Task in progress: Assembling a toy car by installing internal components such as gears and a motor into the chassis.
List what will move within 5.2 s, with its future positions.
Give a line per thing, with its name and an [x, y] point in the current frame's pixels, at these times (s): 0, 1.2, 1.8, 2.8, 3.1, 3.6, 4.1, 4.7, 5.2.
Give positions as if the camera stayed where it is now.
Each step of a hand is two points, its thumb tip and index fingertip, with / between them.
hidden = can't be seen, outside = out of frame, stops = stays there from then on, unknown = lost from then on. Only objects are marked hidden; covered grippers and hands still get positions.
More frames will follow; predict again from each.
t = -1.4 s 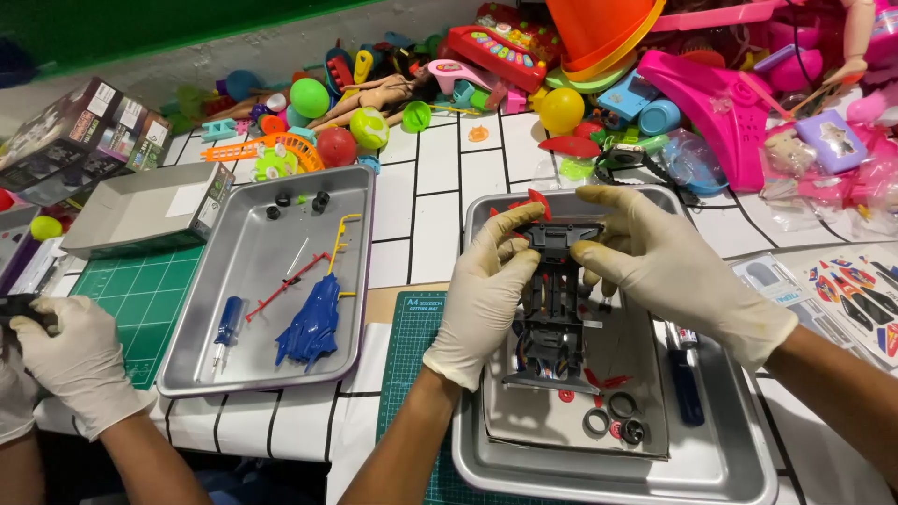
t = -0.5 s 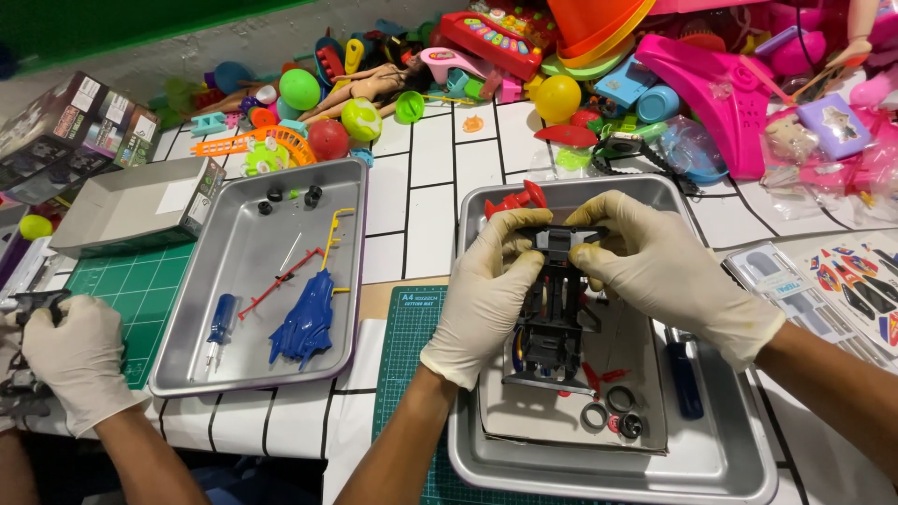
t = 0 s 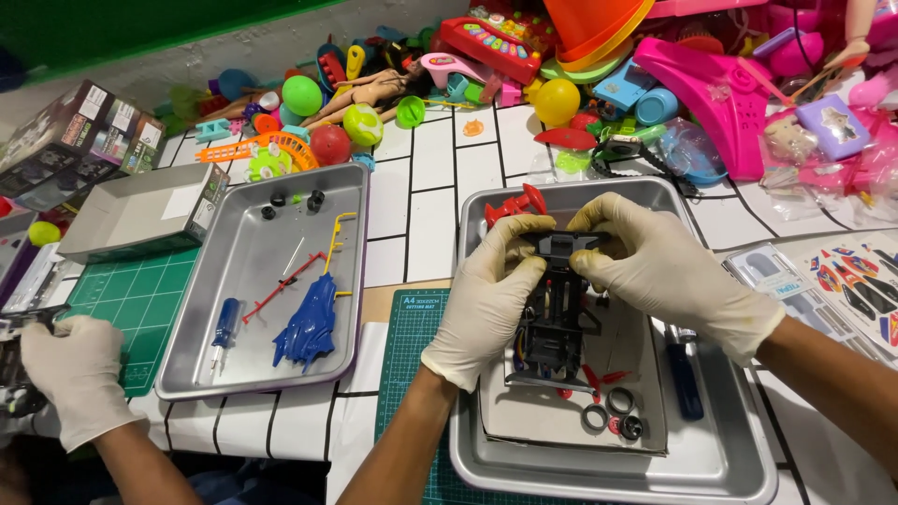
left hand: [539, 264]/[555, 226] [545, 254]/[543, 244] [549, 261]/[548, 253] [544, 248]/[535, 243] [558, 253]/[539, 246] [553, 254]/[537, 253] [545, 246]/[534, 238] [554, 258]/[540, 247] [554, 265]/[536, 232]
right hand: [578, 260]/[573, 240] [578, 251]/[567, 218] [575, 261]/[568, 228] [560, 275]/[565, 188] [564, 265]/[564, 196] [570, 259]/[561, 201] [567, 252]/[563, 212] [568, 273]/[571, 230] [576, 261]/[579, 235]

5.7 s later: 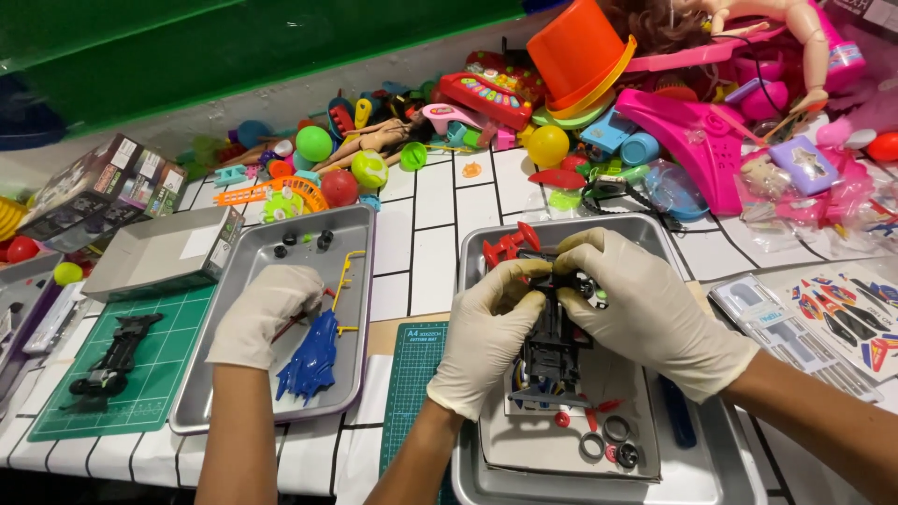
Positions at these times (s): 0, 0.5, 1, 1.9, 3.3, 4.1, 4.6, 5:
black toy car chassis: [547, 334] [543, 340] [540, 341] [534, 341] [518, 308] [498, 288] [502, 299] [497, 294]
left hand: [548, 296]/[552, 260] [533, 302]/[548, 270] [526, 298]/[534, 269] [526, 296]/[532, 265] [498, 278]/[493, 257] [477, 269]/[458, 245] [483, 272]/[482, 254] [475, 267]/[470, 245]
right hand: [564, 292]/[566, 272] [557, 300]/[559, 276] [548, 300]/[542, 278] [558, 279]/[547, 272] [587, 315]/[583, 298] [578, 328]/[582, 299] [589, 323]/[579, 294] [586, 325]/[569, 312]

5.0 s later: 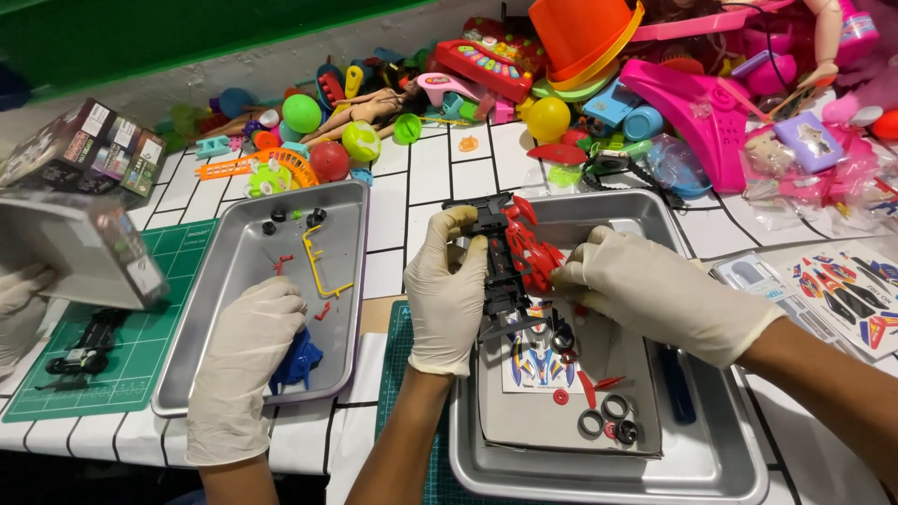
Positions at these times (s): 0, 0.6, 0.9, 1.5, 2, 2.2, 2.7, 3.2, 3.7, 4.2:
black toy car chassis: [498, 269] [478, 258] [477, 256] [481, 254] [498, 239] [526, 220] [551, 261] [575, 327] [584, 317] [573, 263]
left hand: [476, 241]/[471, 218] [456, 233]/[431, 207] [450, 234]/[400, 192] [456, 241]/[390, 193] [479, 237]/[427, 203] [459, 223]/[454, 220] [477, 231]/[547, 249] [537, 310]/[589, 302] [540, 288]/[587, 276] [537, 266]/[557, 204]
right hand: [588, 302]/[571, 289] [586, 335]/[595, 327] [591, 328]/[564, 331] [589, 335]/[575, 321] [565, 283]/[553, 274] [599, 230]/[595, 228] [630, 245]/[629, 248] [643, 286]/[642, 288] [677, 303]/[669, 307] [658, 223]/[648, 193]

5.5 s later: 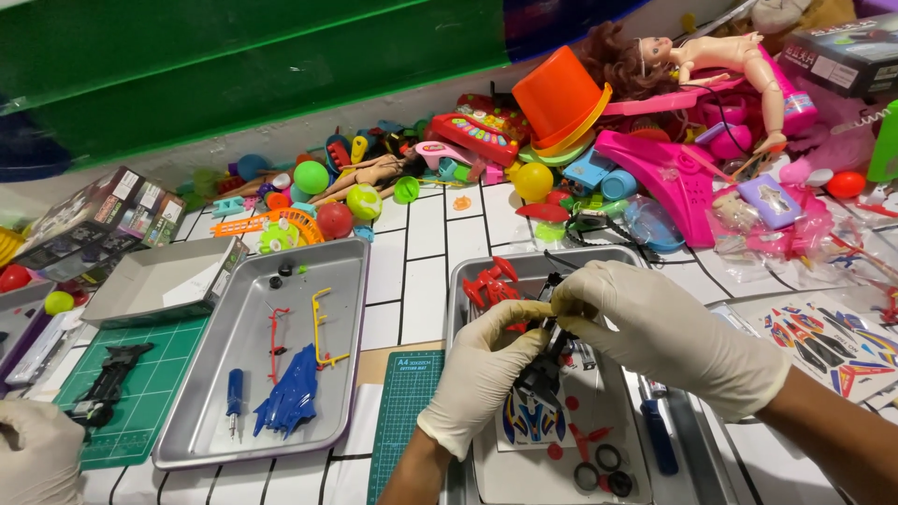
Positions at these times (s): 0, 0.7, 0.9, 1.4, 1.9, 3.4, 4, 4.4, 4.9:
black toy car chassis: [544, 344] [539, 328] [543, 327] [548, 317] [549, 315] [546, 324] [536, 347] [488, 306] [492, 316]
left hand: [545, 333]/[554, 311] [530, 318]/[537, 306] [541, 327]/[546, 309] [539, 340]/[523, 260] [541, 342]/[530, 265] [540, 334]/[524, 290] [527, 329]/[505, 275] [474, 294]/[456, 263] [482, 301]/[462, 267]
right hand: [562, 323]/[562, 308] [554, 319]/[554, 305] [562, 315]/[563, 306] [575, 279]/[579, 272] [577, 275]/[577, 279] [550, 337]/[546, 289] [551, 319]/[532, 306] [585, 336]/[572, 311] [591, 377]/[581, 365]

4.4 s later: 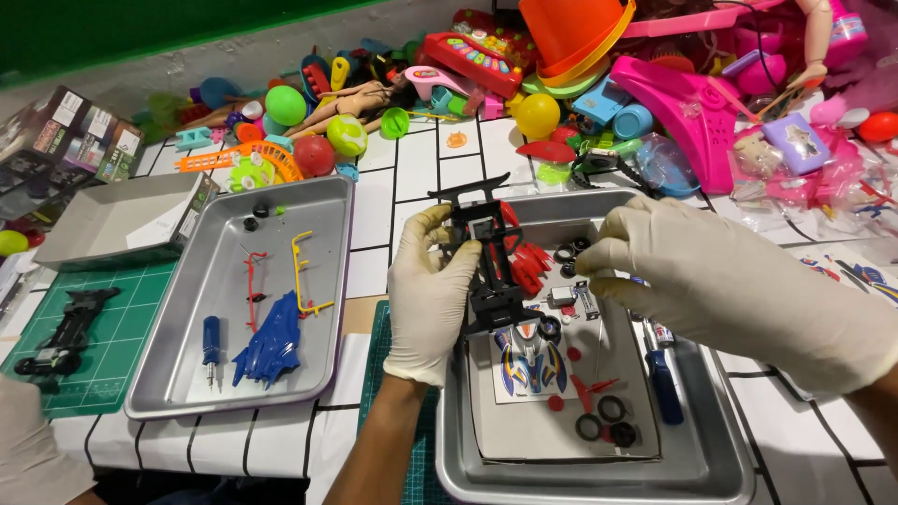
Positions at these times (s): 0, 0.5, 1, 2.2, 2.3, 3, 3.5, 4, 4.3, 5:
black toy car chassis: [488, 258] [492, 269] [512, 283] [516, 287] [516, 286] [516, 289] [530, 307] [541, 347] [545, 358] [541, 376]
black rubber tire: [589, 426] [589, 426] [589, 426] [568, 383] [576, 369] stops
black rubber tire: [610, 408] [610, 408] [608, 406] [585, 349] stops
left hand: [473, 244]/[453, 209] [481, 252]/[460, 213] [505, 269]/[496, 229] [508, 272]/[498, 234] [507, 272]/[499, 235] [507, 273]/[500, 237] [525, 286]/[520, 249] [532, 318]/[504, 295] [532, 327]/[503, 306] [532, 350]/[500, 332]
right hand: [596, 293]/[583, 265] [596, 335]/[585, 322] [601, 387]/[614, 382] [590, 399]/[573, 388] [602, 407]/[591, 407] [596, 399]/[593, 386] [611, 286]/[605, 278] [619, 303]/[623, 301] [612, 305]/[621, 299] [626, 274]/[625, 262]

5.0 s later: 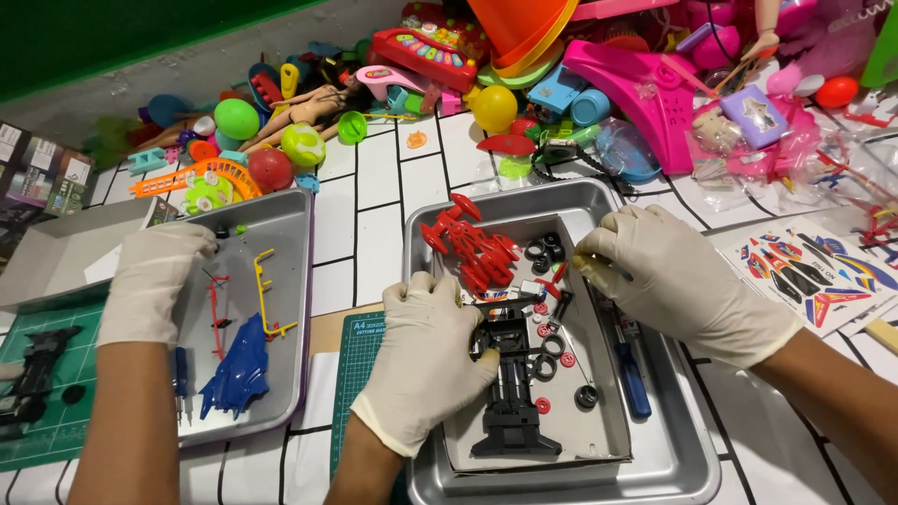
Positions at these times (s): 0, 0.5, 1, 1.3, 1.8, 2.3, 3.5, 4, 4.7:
black toy car chassis: [508, 376] [490, 367] stops
left hand: [496, 351]/[464, 335] [470, 336]/[448, 318] [473, 348]/[455, 309] [481, 329]/[454, 310] [473, 340]/[478, 294] [481, 343]/[470, 316] [479, 347]/[471, 313] [477, 341]/[473, 314] [481, 348]/[474, 315]
right hand: [586, 266]/[583, 254] [579, 269]/[576, 257] [569, 277]/[569, 263] [569, 276]/[568, 261] [568, 278]/[566, 266] [567, 278]/[565, 266] [573, 280]/[571, 273] stops

